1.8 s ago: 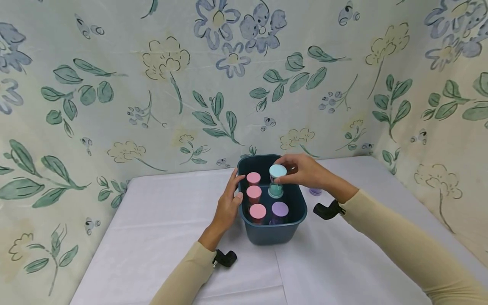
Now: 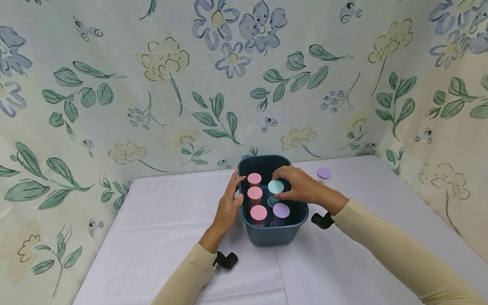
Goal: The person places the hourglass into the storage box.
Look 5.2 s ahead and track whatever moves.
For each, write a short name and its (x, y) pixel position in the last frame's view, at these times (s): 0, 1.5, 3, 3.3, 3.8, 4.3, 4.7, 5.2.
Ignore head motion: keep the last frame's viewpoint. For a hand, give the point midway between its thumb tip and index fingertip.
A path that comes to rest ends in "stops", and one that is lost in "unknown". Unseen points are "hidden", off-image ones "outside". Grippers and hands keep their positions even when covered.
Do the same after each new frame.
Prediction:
right hand: (277, 190) (277, 197) (277, 197) (278, 192) (290, 182) (305, 170) (315, 167) (323, 166)

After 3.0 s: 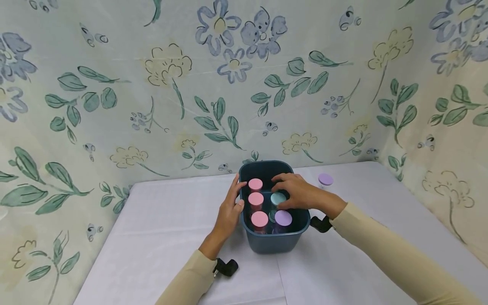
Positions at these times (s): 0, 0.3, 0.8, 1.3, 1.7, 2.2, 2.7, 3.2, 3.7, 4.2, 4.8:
right hand: (278, 201) (279, 196) (291, 185) (306, 174) (315, 171) (324, 170) (327, 171) (327, 174) stops

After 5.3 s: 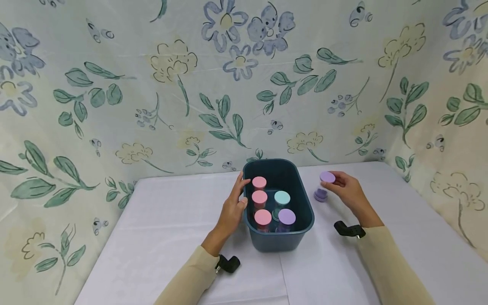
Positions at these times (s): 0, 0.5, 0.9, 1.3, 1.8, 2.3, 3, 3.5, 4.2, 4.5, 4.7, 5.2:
purple hourglass: (324, 186) (322, 176) (321, 169) (317, 161) (310, 159) (299, 159) (289, 164) (285, 172) (280, 177) (279, 178) (278, 180) (278, 183)
right hand: (329, 178) (328, 168) (326, 161) (323, 152) (315, 148) (303, 149) (293, 156) (287, 164) (282, 171) (281, 174) (281, 176) (281, 181)

